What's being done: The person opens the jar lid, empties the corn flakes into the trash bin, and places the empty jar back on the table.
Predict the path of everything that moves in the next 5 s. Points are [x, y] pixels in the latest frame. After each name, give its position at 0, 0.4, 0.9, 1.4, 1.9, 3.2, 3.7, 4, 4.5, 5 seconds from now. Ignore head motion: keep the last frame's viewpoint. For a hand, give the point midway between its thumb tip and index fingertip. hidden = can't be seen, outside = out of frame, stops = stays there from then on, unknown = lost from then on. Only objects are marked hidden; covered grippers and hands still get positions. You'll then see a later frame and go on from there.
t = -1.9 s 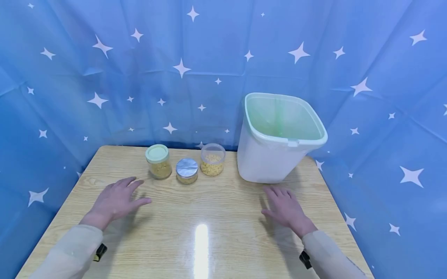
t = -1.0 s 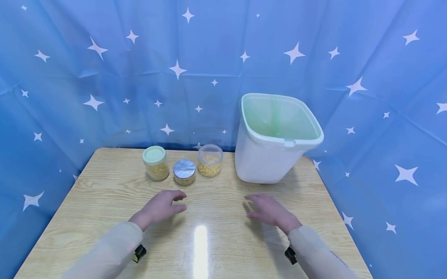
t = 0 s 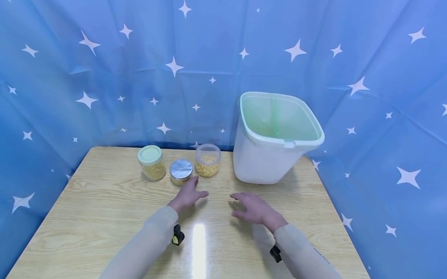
clear plastic jar: [207, 163] [207, 163] [208, 162] [209, 160] [210, 160] [212, 159] [211, 169] [211, 174] [209, 181] [208, 188]
translucent round jar lid: [207, 153] [207, 153] [208, 153] [210, 153] [210, 152] [213, 153] [211, 160] [212, 165] [212, 173] [215, 183]
left hand: [207, 183] [207, 177] [209, 169] [211, 165] [213, 164] [216, 161] [214, 169] [213, 173] [212, 182] [212, 190]

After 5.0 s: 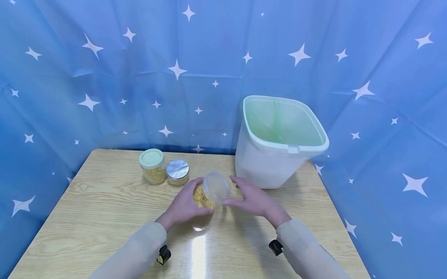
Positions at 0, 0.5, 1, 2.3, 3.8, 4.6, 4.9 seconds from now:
clear plastic jar: [210, 193] [211, 195] [211, 197] stops
translucent round jar lid: [217, 188] [220, 188] [221, 188] [220, 196] [220, 192] [222, 195] [223, 195]
left hand: [215, 194] [218, 196] [215, 198] [214, 205] [211, 200] stops
right hand: [233, 188] [225, 188] [226, 185] [222, 199] [219, 194] [223, 191] [225, 195]

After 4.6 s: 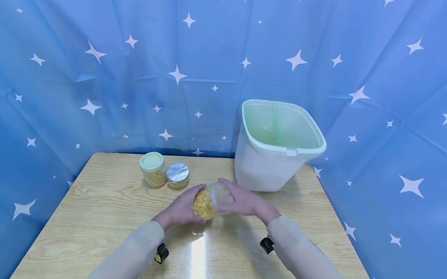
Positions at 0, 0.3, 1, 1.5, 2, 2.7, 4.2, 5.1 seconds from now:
translucent round jar lid: [221, 197] [223, 197] [222, 197] [221, 196] [221, 197] [223, 196] [264, 203] [262, 212]
left hand: [210, 203] [211, 203] [211, 203] [210, 202] [209, 203] [206, 203] [200, 201] [200, 200]
right hand: [222, 193] [225, 197] [223, 193] [226, 183] [220, 196] [225, 195] [268, 200] [271, 212]

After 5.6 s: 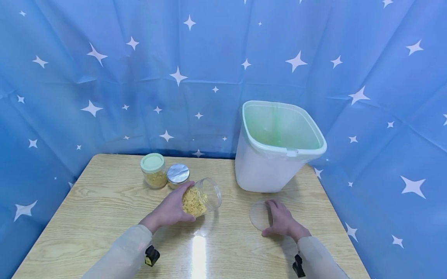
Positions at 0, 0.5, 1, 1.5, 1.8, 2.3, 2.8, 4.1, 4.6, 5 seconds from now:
clear plastic jar: [201, 198] [200, 195] [199, 191] [200, 173] [203, 162] [208, 147] [206, 141] [215, 115] [219, 113] [224, 110]
white trash bin with green rim: [275, 147] [275, 147] [275, 147] [275, 147] [275, 147] [276, 148] [272, 149] [261, 148] stops
left hand: [199, 200] [198, 198] [198, 193] [199, 176] [202, 164] [206, 151] [206, 144] [214, 115] [219, 112] [222, 110]
right hand: [270, 217] [272, 209] [292, 195] [312, 179] [327, 158] [317, 151] [315, 153] [303, 149] stops

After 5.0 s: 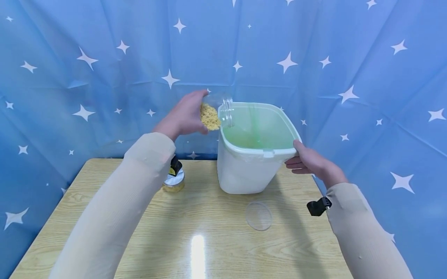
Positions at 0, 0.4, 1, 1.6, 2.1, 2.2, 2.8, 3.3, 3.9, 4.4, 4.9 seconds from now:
clear plastic jar: [216, 112] [219, 111] [222, 112] [224, 113] [226, 113] [226, 113] [227, 112] [229, 111] [231, 111] stops
left hand: [213, 111] [216, 108] [217, 106] [220, 104] [222, 105] [222, 105] [224, 104] [226, 103] [228, 103] stops

